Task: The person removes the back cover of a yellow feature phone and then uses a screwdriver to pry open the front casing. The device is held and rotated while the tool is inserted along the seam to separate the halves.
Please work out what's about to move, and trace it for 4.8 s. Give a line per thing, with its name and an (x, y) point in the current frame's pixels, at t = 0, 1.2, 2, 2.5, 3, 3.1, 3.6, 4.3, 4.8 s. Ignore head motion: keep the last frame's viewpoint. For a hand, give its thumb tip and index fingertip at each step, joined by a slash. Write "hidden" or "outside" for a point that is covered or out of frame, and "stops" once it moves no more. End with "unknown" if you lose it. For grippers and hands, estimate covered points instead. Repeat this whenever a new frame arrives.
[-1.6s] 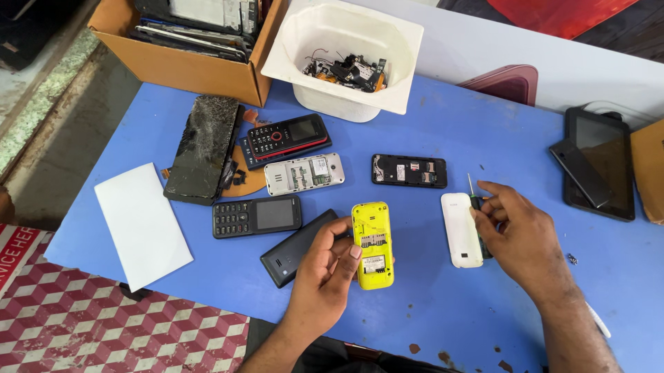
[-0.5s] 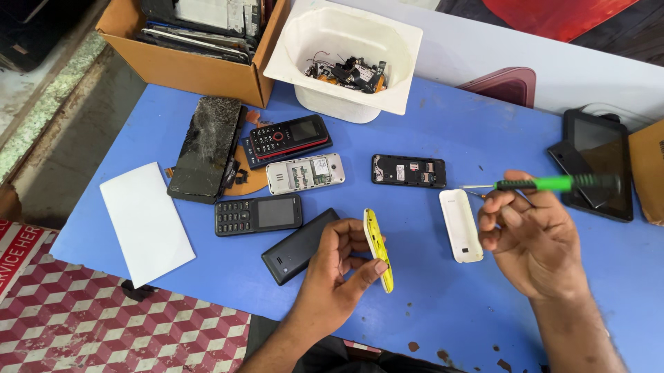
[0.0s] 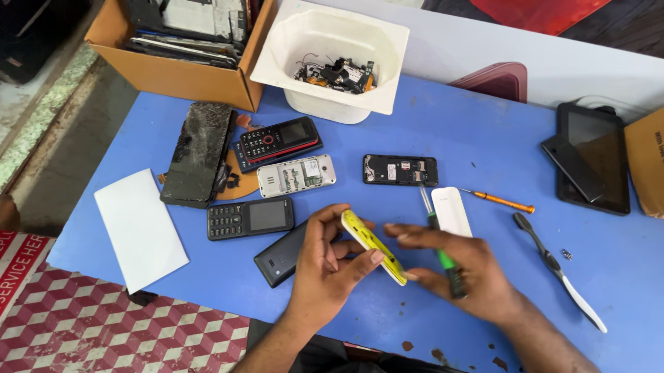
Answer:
yellow and white feature phone: (373, 247) (368, 247) (370, 251) (369, 248) (364, 245) (365, 245) (362, 243) (348, 248) (344, 254)
green and black screwdriver: (442, 249) (435, 254) (432, 259) (434, 260) (425, 265) (424, 266) (438, 266) (466, 313) (462, 314)
left hand: (377, 255)/(351, 205) (371, 256)/(340, 207) (374, 257)/(340, 209) (373, 260)/(340, 206) (379, 270)/(336, 200) (377, 269)/(336, 201) (379, 268)/(336, 204) (354, 262)/(324, 209) (361, 271)/(319, 227)
right hand: (411, 279)/(403, 240) (411, 286)/(394, 248) (408, 289)/(390, 253) (407, 286)/(392, 254) (394, 289)/(392, 254) (395, 289)/(392, 255) (406, 291)/(404, 254) (481, 329)/(432, 284) (468, 320)/(434, 291)

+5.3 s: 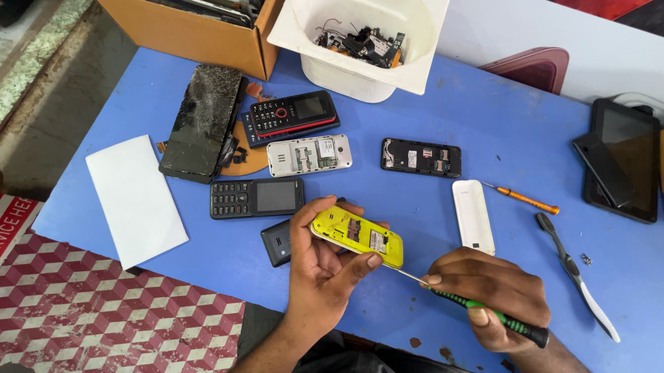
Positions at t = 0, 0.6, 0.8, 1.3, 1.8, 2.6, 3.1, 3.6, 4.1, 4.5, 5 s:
yellow and white feature phone: (357, 235) (352, 232) (350, 231) (360, 241) (368, 254) (379, 245) (373, 254) (377, 246) (383, 247) stops
green and black screwdriver: (472, 306) (466, 312) (462, 311) (480, 302) (475, 329) (467, 262) (459, 286) (453, 269) (457, 259) (450, 261) (446, 263)
left hand: (376, 261)/(335, 201) (373, 257)/(326, 201) (370, 253)/(325, 201) (366, 261)/(330, 191) (357, 259)/(352, 204) (386, 274)/(342, 200) (377, 266)/(364, 209) (377, 264)/(350, 196) (382, 264)/(351, 194) (385, 267)/(355, 194) (387, 270)/(366, 201)
right hand: (471, 302)/(445, 283) (453, 283)/(437, 275) (450, 284)/(435, 276) (471, 278)/(455, 265) (445, 316)/(452, 292) (426, 279)/(432, 244) (408, 293)/(417, 278) (415, 275)/(417, 256) (420, 278)/(417, 248) (416, 280)/(413, 254) (410, 278)/(416, 256)

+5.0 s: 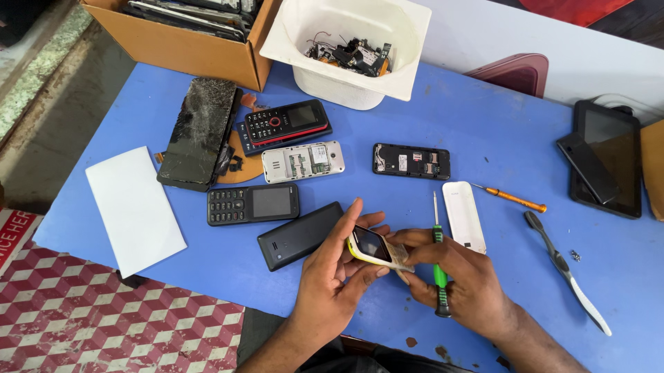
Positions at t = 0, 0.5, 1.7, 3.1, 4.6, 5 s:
yellow and white feature phone: (380, 250) (342, 238) (335, 231) (351, 264) (361, 264) (358, 261)
green and black screwdriver: (439, 262) (474, 287) (434, 311) (451, 325) (453, 336) (452, 335)
left hand: (381, 271)/(359, 204) (338, 247)/(305, 198) (345, 246)/(309, 189) (322, 261)/(364, 219) (338, 258)/(359, 217) (334, 260)/(355, 215)
right hand: (405, 278)/(409, 256) (509, 305)/(436, 256) (418, 315)/(405, 277) (436, 314)/(406, 306) (441, 327)/(415, 305) (440, 313)/(418, 304)

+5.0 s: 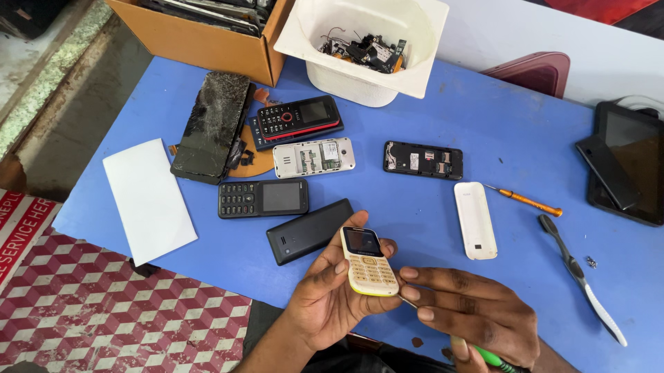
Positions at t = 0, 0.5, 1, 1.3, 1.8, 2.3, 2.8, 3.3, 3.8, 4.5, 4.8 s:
yellow and white feature phone: (368, 261) (363, 252) (363, 249) (358, 250) (363, 252) (352, 247) (351, 240) (392, 171) (414, 151) (429, 183) (427, 163)
green and black screwdriver: (464, 342) (483, 317) (475, 328) (447, 341) (483, 317) (474, 295) (440, 322) (476, 293) (517, 229) (548, 233) (518, 247)
left hand: (344, 259)/(367, 214) (346, 257)/(352, 206) (349, 253)/(355, 208) (339, 251)/(348, 209) (353, 265)/(346, 201) (354, 264)/(330, 190) (358, 213)/(354, 211) (395, 135)/(403, 148) (427, 143)/(417, 132) (448, 171)/(442, 169) (443, 138)/(435, 146)
right hand: (452, 319)/(429, 308) (461, 304)/(429, 288) (436, 323)/(421, 291) (413, 313)/(410, 294) (457, 305)/(435, 287) (454, 287)/(433, 281) (413, 323)/(402, 291) (443, 273)/(445, 260) (491, 216)/(501, 200) (529, 235)/(517, 204) (540, 265)/(493, 212)

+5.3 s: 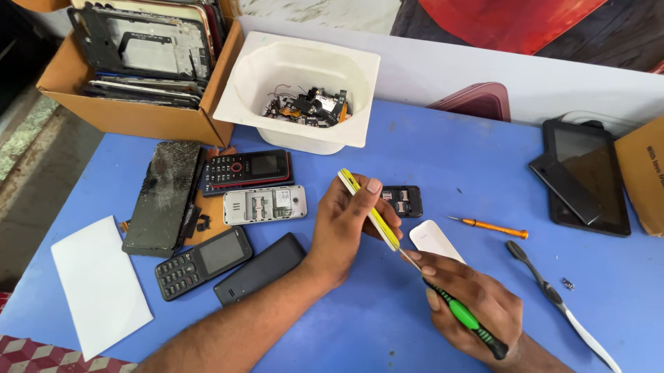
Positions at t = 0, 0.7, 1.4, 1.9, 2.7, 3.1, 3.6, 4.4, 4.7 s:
yellow and white feature phone: (369, 210) (372, 216) (368, 211) (369, 214) (373, 218) (372, 219) (372, 222) (373, 235) (370, 237)
green and black screwdriver: (454, 306) (456, 305) (462, 277) (459, 267) (443, 296) (448, 296) (441, 298) (431, 311) (431, 321)
left hand: (373, 183)/(373, 192) (388, 198)/(377, 199) (388, 198)/(370, 197) (396, 206)/(373, 200) (402, 207)/(377, 202) (394, 198)/(373, 208) (395, 200)/(375, 187) (387, 195)/(373, 208) (372, 188)/(372, 206)
right hand: (430, 282)/(435, 272) (433, 280)/(426, 270) (437, 266)/(425, 255) (434, 261)/(416, 255) (421, 278)/(411, 259) (423, 277)/(413, 264) (415, 279)/(406, 264) (413, 286)/(400, 265) (412, 291)/(400, 276)

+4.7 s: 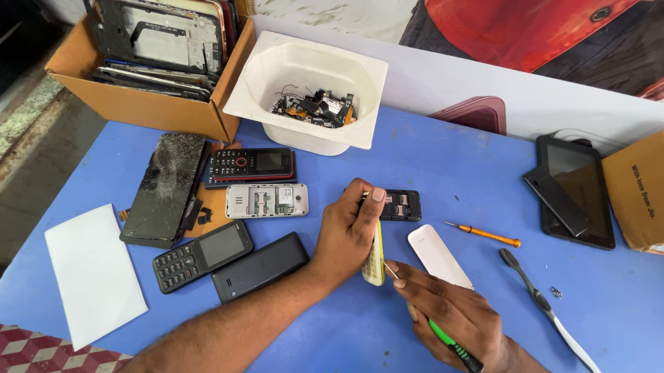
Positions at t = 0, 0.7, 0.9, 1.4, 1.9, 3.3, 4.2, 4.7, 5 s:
left hand: (379, 192)/(376, 210) (367, 187)/(369, 212) (367, 189)/(372, 212) (369, 192)/(375, 209) (374, 193)/(374, 211) (357, 190)/(372, 211) stops

